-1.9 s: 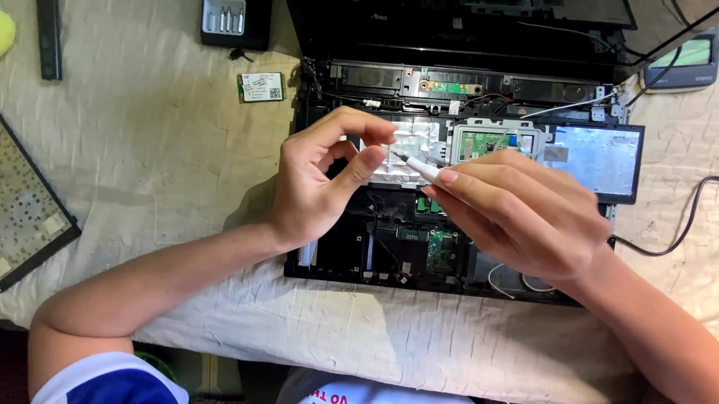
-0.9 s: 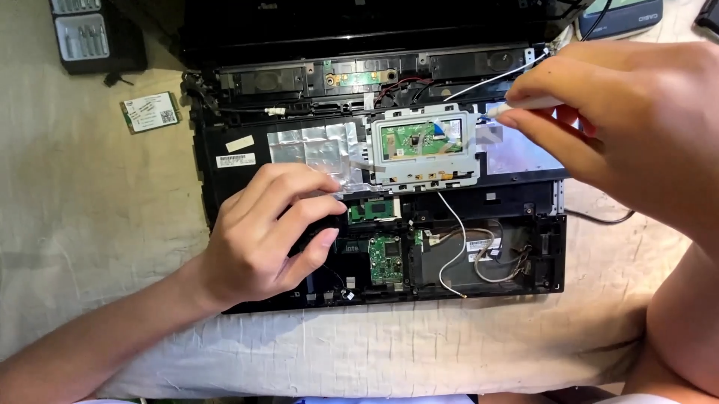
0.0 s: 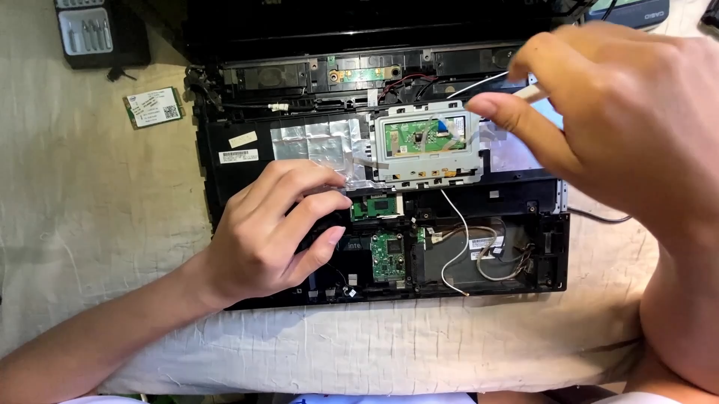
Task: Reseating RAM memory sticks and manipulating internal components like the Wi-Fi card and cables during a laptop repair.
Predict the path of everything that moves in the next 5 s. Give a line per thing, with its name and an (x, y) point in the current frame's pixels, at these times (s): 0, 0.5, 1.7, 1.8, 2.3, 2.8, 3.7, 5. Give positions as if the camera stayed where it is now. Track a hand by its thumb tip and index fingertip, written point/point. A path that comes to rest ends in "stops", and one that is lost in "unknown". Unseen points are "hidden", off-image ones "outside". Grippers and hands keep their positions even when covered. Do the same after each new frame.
white precision screwdriver: (528, 94) (497, 111) (482, 113) (486, 112) (517, 110) (531, 108) (507, 109) hidden
left hand: (343, 224)/(343, 202) (318, 221)/(342, 203) (319, 221)/(343, 203) (320, 221)/(343, 202) (327, 221)/(344, 203) (331, 221)/(345, 204) stops
right hand: (485, 90)/(537, 77) (518, 101)/(510, 49) (500, 71)/(516, 78) (508, 99)/(515, 84) (514, 106)/(500, 69) (515, 103)/(508, 76) (516, 119)/(514, 115) (496, 123)/(518, 113)

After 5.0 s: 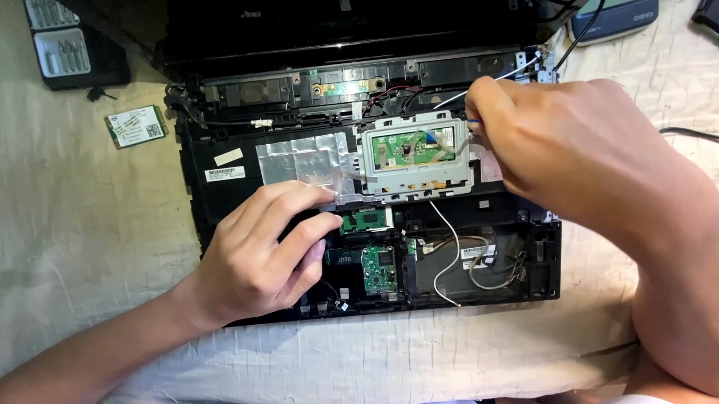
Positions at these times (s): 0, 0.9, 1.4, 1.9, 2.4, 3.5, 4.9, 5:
white precision screwdriver: hidden hidden hidden hidden (548, 50) (553, 49) (529, 63) (526, 59)
black palm rest panel with touchpad: (375, 164) (372, 167) (374, 164) (383, 167) (381, 173) stops
left hand: (323, 238)/(333, 217) (324, 241)/(332, 224) (324, 240)/(336, 217) (338, 245)/(362, 203) (336, 240)/(356, 210) (334, 238)/(358, 212) (330, 243)/(357, 214) (329, 242)/(358, 212)
right hand: (485, 131)/(506, 121) (515, 111)/(510, 129) (511, 109)/(507, 121) (527, 130)/(503, 117) (536, 47)/(542, 47) (530, 51)/(534, 45) (523, 71)/(524, 66) (522, 62)/(528, 59)

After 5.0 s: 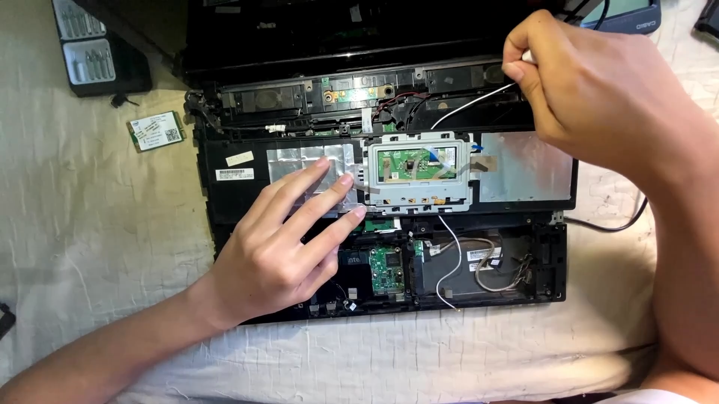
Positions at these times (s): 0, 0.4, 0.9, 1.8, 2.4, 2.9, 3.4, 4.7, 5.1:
white precision screwdriver: (528, 56) (523, 55) (483, 140) (476, 144) (475, 147) (504, 128) (504, 131) (494, 135) (496, 133)
right hand: (523, 59)/(529, 57) (517, 58)/(525, 57) (474, 153)/(490, 153) (477, 156)/(472, 147) (480, 164)/(466, 154) (500, 149)/(485, 142) (501, 146)/(483, 143) (496, 142)/(495, 137) (510, 151)/(494, 136)

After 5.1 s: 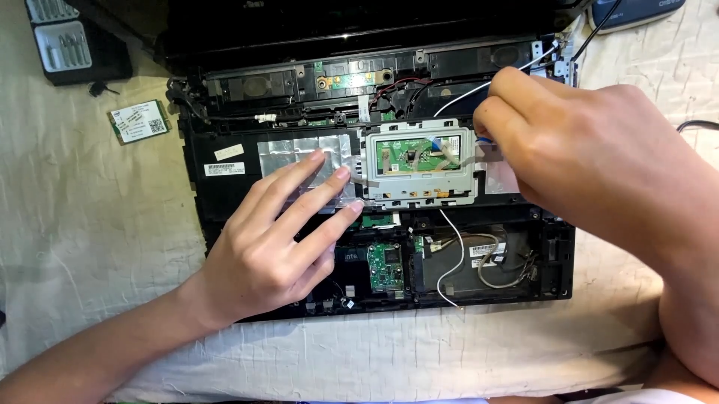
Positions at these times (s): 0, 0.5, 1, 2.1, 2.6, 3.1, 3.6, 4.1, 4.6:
white precision screwdriver: (508, 121) (510, 118) (512, 115) (577, 82) (497, 174) (496, 160) (497, 157) (523, 133) (503, 138)
right hand: (523, 141)/(506, 125) (526, 136)/(514, 129) (500, 128)/(505, 118) (535, 86)/(540, 85) (479, 161)/(488, 162) (479, 155)/(494, 152) (479, 153)/(494, 147) (488, 107)/(524, 129) (498, 143)/(492, 119)

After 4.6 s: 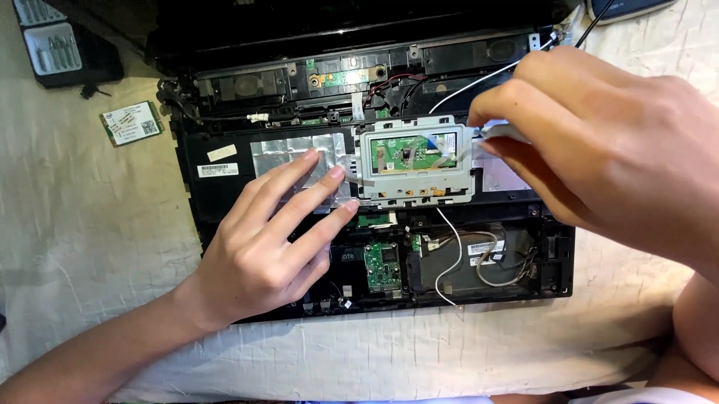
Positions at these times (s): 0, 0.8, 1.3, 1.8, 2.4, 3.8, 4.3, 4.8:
white precision screwdriver: (502, 131) (498, 133) (503, 138) (506, 132) (488, 150) (498, 125) (496, 129) (483, 137)
left hand: (325, 237)/(351, 204) (324, 240)/(351, 205) (323, 241)/(347, 208) (324, 244)/(349, 210) (383, 238)/(380, 194) (478, 291)/(468, 207) (472, 285)/(466, 205) (471, 283)/(469, 204)
right hand: (497, 136)/(491, 111) (509, 130)/(497, 107) (503, 118)/(503, 104) (502, 122)/(521, 125) (497, 150)/(510, 141) (497, 114)/(532, 129) (488, 128)/(506, 124) (508, 147)/(526, 151)

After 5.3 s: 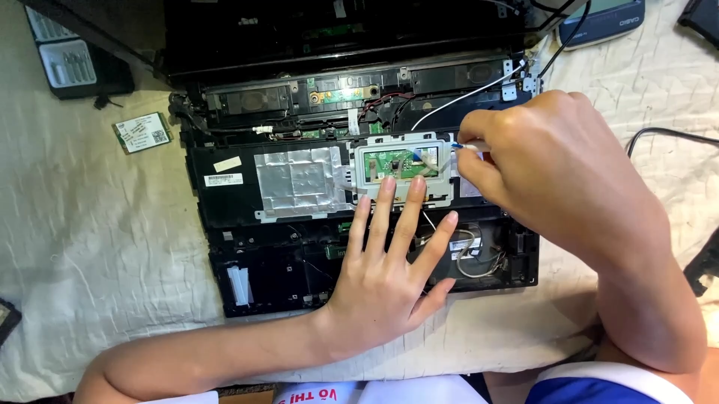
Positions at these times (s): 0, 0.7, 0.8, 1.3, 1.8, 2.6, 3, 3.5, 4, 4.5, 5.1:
white precision screwdriver: (474, 146) (475, 146) (477, 146) (496, 123) (470, 67) (471, 70) (483, 65) (574, 51) (561, 58) (559, 60) (568, 53)
right hand: (474, 150)/(484, 152) (472, 150)/(472, 135) (470, 152)/(471, 134) (477, 125)/(477, 121) (445, 73)/(438, 63) (451, 75)/(443, 65) (461, 68)/(454, 58) (544, 59)/(540, 53) (529, 63)/(532, 62) (528, 67)/(531, 66) (531, 51)/(547, 57)

